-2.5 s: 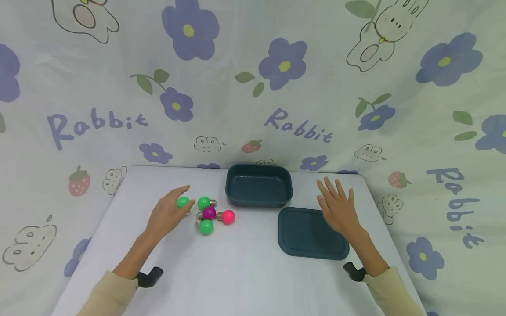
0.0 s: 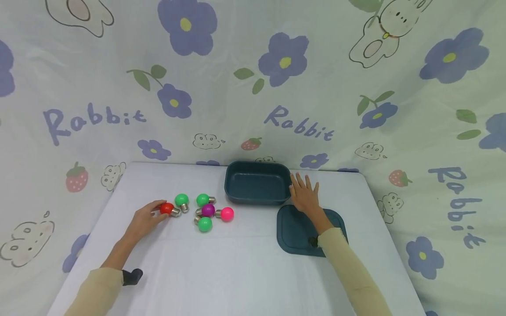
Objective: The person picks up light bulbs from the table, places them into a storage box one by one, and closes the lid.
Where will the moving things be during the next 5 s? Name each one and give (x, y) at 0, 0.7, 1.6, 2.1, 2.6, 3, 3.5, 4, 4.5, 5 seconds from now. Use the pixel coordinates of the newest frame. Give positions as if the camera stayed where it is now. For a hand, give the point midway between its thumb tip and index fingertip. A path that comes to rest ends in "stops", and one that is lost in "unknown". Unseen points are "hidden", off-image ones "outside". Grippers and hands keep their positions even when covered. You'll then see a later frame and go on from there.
red light bulb: (168, 209) (180, 197) (243, 185) (256, 184) (264, 185) (268, 188) (269, 190) (269, 190) (269, 191) (268, 196)
left hand: (156, 210) (166, 199) (232, 185) (247, 184) (256, 185) (261, 188) (262, 190) (262, 191) (262, 191) (259, 187)

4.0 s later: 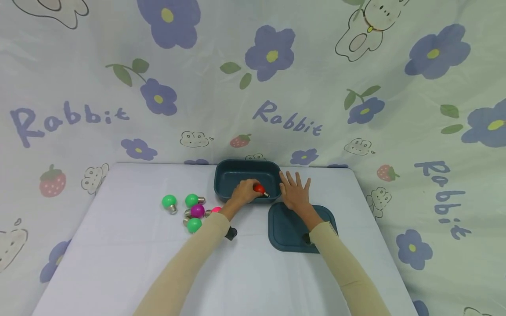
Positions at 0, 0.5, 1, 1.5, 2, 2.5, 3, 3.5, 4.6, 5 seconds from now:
green light bulb: (169, 203) (169, 203) (169, 203) (169, 203) (169, 203) (169, 203) (169, 203) (169, 203) (169, 201) (170, 192)
left hand: (252, 189) (252, 189) (249, 185) (234, 185) (193, 189) (165, 194) (159, 198) (157, 199) (156, 199) (158, 192)

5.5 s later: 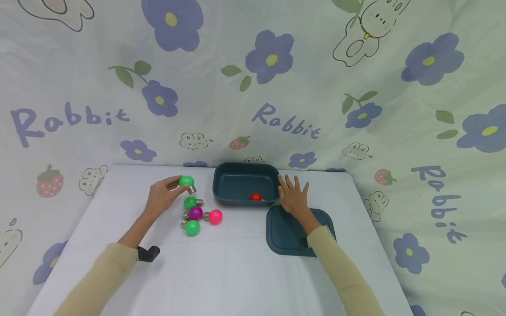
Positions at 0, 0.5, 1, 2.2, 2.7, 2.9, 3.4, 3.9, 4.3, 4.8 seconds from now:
green light bulb: (187, 183) (213, 180) (234, 181) (257, 180) (259, 184) (259, 185) stops
left hand: (174, 182) (203, 180) (224, 179) (247, 178) (250, 182) (249, 183) (247, 185) (245, 183) (235, 178) (213, 181)

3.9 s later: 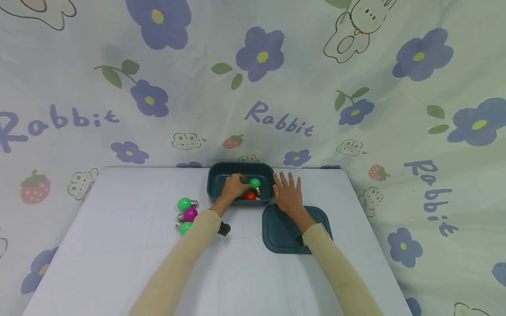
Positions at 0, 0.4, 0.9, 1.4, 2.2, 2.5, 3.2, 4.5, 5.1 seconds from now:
green light bulb: (186, 205) (186, 205) (186, 205) (186, 205) (186, 205) (186, 205) (185, 202) (200, 184) (223, 179)
left hand: (239, 182) (229, 178) (206, 182) (181, 197) (175, 201) (175, 202) (175, 203) (189, 184) (212, 179)

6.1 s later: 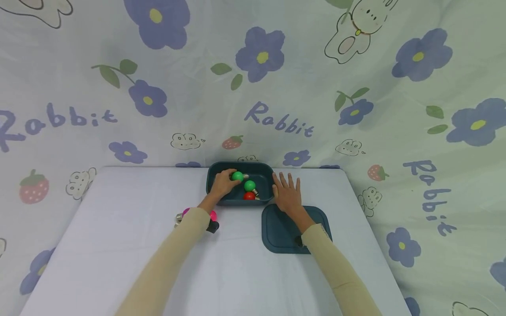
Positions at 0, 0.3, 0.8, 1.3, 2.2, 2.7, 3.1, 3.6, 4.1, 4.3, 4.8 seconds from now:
left hand: (229, 176) (232, 175) (234, 174) (235, 175) (232, 172) (214, 172) (189, 191) (181, 210) (179, 213) (180, 213) (178, 206)

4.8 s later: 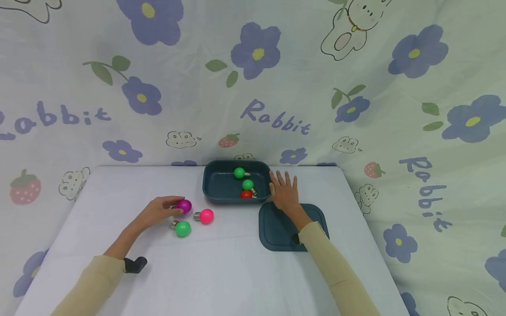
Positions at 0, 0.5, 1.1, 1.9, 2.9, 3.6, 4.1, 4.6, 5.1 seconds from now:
purple light bulb: (183, 206) (197, 192) (223, 187) (234, 190) (234, 192) stops
left hand: (174, 205) (186, 192) (214, 187) (225, 191) (225, 193) (220, 189) (191, 210) (167, 228) (166, 227)

